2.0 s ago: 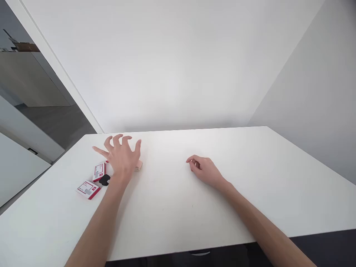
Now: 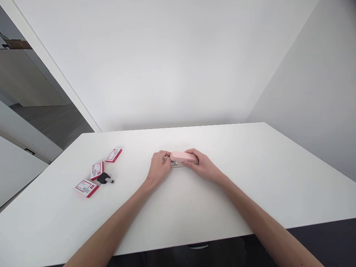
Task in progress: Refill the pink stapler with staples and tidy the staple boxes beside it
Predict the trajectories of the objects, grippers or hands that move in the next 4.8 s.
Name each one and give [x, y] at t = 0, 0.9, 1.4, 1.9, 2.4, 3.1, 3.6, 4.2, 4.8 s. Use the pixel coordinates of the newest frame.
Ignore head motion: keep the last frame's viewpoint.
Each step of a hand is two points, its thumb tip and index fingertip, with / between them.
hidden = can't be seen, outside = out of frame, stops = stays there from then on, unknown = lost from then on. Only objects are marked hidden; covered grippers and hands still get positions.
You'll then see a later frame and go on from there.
pink stapler: [184, 159] [186, 160] [187, 160] [190, 162] [191, 162] [193, 164] stops
red and white staple box: [113, 155] [113, 155] [113, 155] [113, 155] [113, 155] [113, 155] [113, 155] [113, 155] [126, 147]
left hand: [169, 158]/[174, 159] [184, 162]/[187, 163] [187, 166]/[188, 168] [188, 168]/[186, 169] [189, 169]/[186, 169] [189, 172]/[186, 171] [191, 172]/[186, 165] [159, 150]/[155, 144] [128, 151]/[124, 142]
right hand: [185, 162]/[184, 157] [184, 162]/[185, 158] [188, 154]/[185, 154] [192, 153]/[188, 155] [192, 154]/[188, 154] [192, 157]/[190, 153] [208, 145]/[193, 144] [209, 141]/[205, 148] [208, 142]/[205, 150]

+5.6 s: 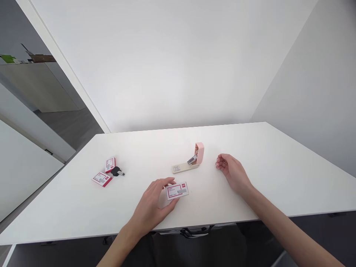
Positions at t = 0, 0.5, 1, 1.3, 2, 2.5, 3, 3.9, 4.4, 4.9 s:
red and white staple box: [177, 191] [182, 194] [182, 193] [183, 192] [191, 185] [191, 189] [190, 189] [175, 181] [186, 178] [186, 182]
left hand: [175, 196]/[175, 181] [181, 201]/[180, 184] [183, 201]/[181, 186] [184, 200]/[181, 185] [179, 193]/[181, 182] [175, 192]/[182, 185] [175, 191]/[184, 186] [174, 191]/[177, 184] [176, 191]/[179, 182] [177, 190]/[178, 186]
right hand: [218, 155]/[218, 161] [200, 195]/[194, 195] [197, 200]/[188, 195] [198, 201]/[188, 196] [201, 188]/[202, 181] [205, 193]/[199, 192] [203, 193]/[197, 193] [181, 180]/[173, 178] [197, 175]/[194, 169] [197, 180]/[193, 174]

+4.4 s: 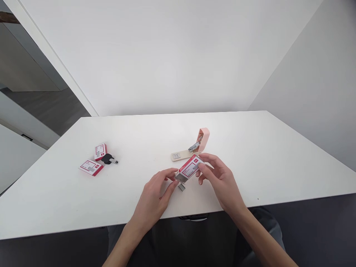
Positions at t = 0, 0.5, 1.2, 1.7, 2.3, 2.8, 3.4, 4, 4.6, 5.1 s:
red and white staple box: [190, 168] [189, 172] [187, 177] [182, 177] [113, 173] stops
strip of metal staples: [181, 187] [181, 187] [181, 187] [181, 187] [181, 187] [181, 187] [184, 186] [185, 167] [192, 142] [195, 145]
left hand: [176, 181]/[178, 171] [178, 180]/[178, 175] [181, 183]/[180, 176] [175, 179]/[172, 170] [105, 176]/[99, 172] [125, 184]/[123, 177] [183, 186]/[187, 186] [186, 165]/[187, 164] [191, 142]/[191, 142] [193, 147]/[194, 147]
right hand: [201, 163]/[197, 157] [201, 169]/[194, 162] [197, 172]/[189, 165] [193, 178]/[187, 166] [194, 179]/[188, 170] [194, 179]/[189, 171] [197, 175]/[192, 169] stops

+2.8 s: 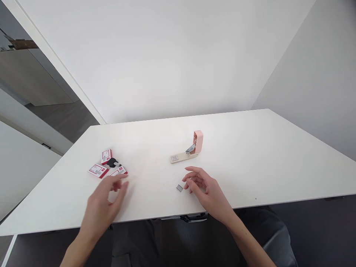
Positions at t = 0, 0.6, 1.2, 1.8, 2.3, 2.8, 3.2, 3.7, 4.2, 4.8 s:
strip of metal staples: [179, 188] [180, 186] [181, 168] [188, 144] [191, 147] [190, 148] hidden hidden hidden hidden
left hand: [127, 184]/[126, 178] [179, 186]/[183, 186] [182, 166]/[183, 165] [186, 145]/[188, 144] [190, 149]/[191, 149] [189, 152]/[190, 149] [188, 152]/[188, 152] [184, 150]/[186, 150] [185, 149]/[186, 151] [180, 153]/[192, 139]
right hand: [188, 179]/[185, 172] [191, 176]/[187, 170] [191, 175]/[187, 170] [192, 175]/[188, 169] [191, 176]/[186, 172] [191, 176]/[186, 171] [200, 150]/[204, 138] [196, 147]/[192, 139] [196, 150]/[191, 140] [197, 149]/[194, 140]

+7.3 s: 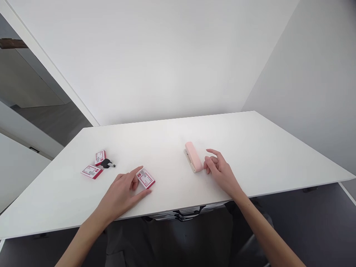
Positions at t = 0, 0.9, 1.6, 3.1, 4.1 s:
red and white staple box: [145, 178] [187, 163] [189, 167] stops
red and white staple box: [100, 157] [100, 157] [100, 157] [99, 147] [184, 166]
red and white staple box: [92, 171] [92, 171] [99, 169] [95, 143] [182, 160]
left hand: [149, 188]/[143, 170] [186, 173]/[187, 159] [111, 160]/[106, 153] [108, 145]/[97, 139] [188, 170]/[180, 149]
right hand: [207, 157]/[205, 152] [200, 163]/[199, 158] [202, 161]/[200, 159] stops

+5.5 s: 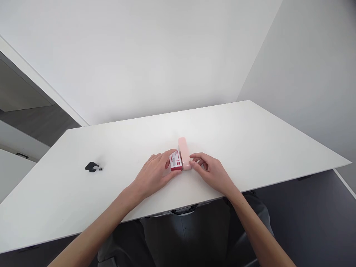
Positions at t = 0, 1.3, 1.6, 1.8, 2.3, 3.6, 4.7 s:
black staple remover: [92, 167] [102, 169] [102, 168] [103, 168] [141, 152] [173, 146] [169, 150]
left hand: [180, 171]/[178, 154] [113, 168]/[102, 158] [107, 170]/[98, 161] [102, 171]/[98, 161] [140, 155]/[141, 146] [170, 146]/[175, 143] [123, 142]/[125, 137]
right hand: [192, 161]/[189, 159] [193, 160]/[190, 159] [193, 160]/[190, 159] [193, 160]/[190, 160] [193, 160]/[190, 160] [193, 158]/[189, 158] [151, 192]/[146, 176]

